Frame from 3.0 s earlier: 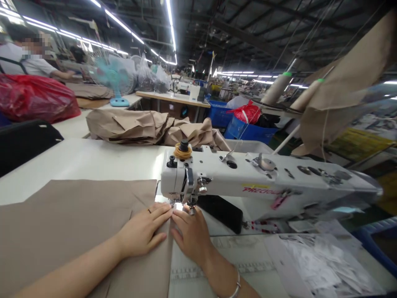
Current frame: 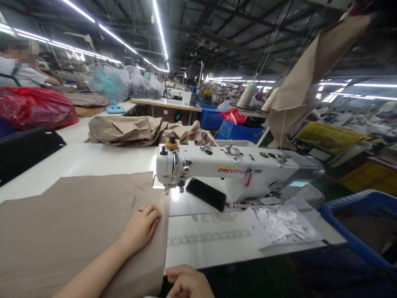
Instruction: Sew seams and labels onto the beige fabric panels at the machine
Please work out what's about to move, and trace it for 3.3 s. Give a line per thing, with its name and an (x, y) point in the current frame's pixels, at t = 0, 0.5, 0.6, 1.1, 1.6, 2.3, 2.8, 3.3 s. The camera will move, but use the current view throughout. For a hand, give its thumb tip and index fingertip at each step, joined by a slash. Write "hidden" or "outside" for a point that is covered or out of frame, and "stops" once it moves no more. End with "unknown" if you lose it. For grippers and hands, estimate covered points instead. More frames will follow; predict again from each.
beige fabric panel with dark and white trim: (90, 236) (91, 234) (91, 233) (89, 229) (91, 223) (91, 218) (96, 219) (103, 215)
small white label: hidden hidden hidden (146, 266) (170, 209) (170, 202) hidden hidden
left hand: (157, 216)/(161, 219) (158, 217)/(161, 220) (159, 217)/(161, 221) (152, 211)/(160, 214) (156, 223)/(160, 207) (158, 224)/(165, 202) (158, 224)/(162, 205) (162, 210)/(168, 203)

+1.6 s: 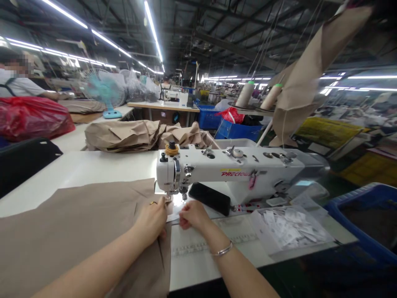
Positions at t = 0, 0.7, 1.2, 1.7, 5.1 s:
beige fabric panel with dark and white trim: (90, 240) (90, 234) (95, 235) (103, 230) (96, 217)
small white label: (173, 217) (173, 209) hidden hidden hidden
left hand: (159, 233)/(162, 216) (161, 234)/(168, 210) (161, 234)/(165, 213) (165, 218)/(171, 211) unknown
right hand: (178, 215)/(180, 217) (177, 209)/(173, 204) (179, 211)/(172, 207) (178, 211)/(173, 208) (179, 215)/(169, 212)

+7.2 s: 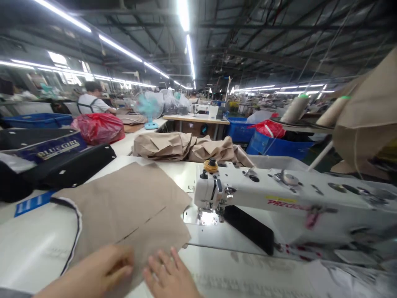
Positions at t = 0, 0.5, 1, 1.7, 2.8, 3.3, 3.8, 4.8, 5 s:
beige fabric panel with dark and white trim: (124, 217) (117, 238) (117, 236) (114, 236) (129, 238) (161, 235) (147, 220) (153, 211) (152, 210)
right hand: (142, 297)/(138, 274) (201, 265)/(190, 254) (195, 258)/(189, 254) unknown

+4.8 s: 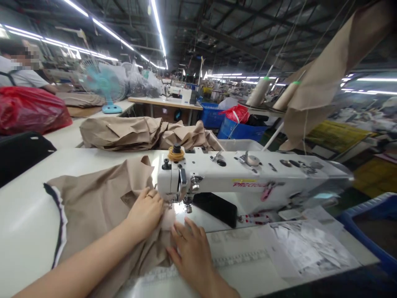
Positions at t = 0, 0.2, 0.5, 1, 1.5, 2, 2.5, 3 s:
beige fabric panel with dark and white trim: (109, 217) (108, 216) (111, 206) (117, 196) (119, 186) (117, 189) (86, 220) (34, 273)
left hand: (165, 214)/(166, 211) (164, 249)/(176, 241) (162, 231)/(174, 225) (162, 234)/(173, 223) (162, 207)/(171, 209) (161, 207)/(171, 209) unknown
right hand: (170, 247)/(169, 231) (170, 247)/(169, 233) (169, 234)/(169, 222) (174, 227)/(170, 215) (175, 227)/(173, 211) (174, 227)/(173, 213) (163, 241)/(150, 232) outside

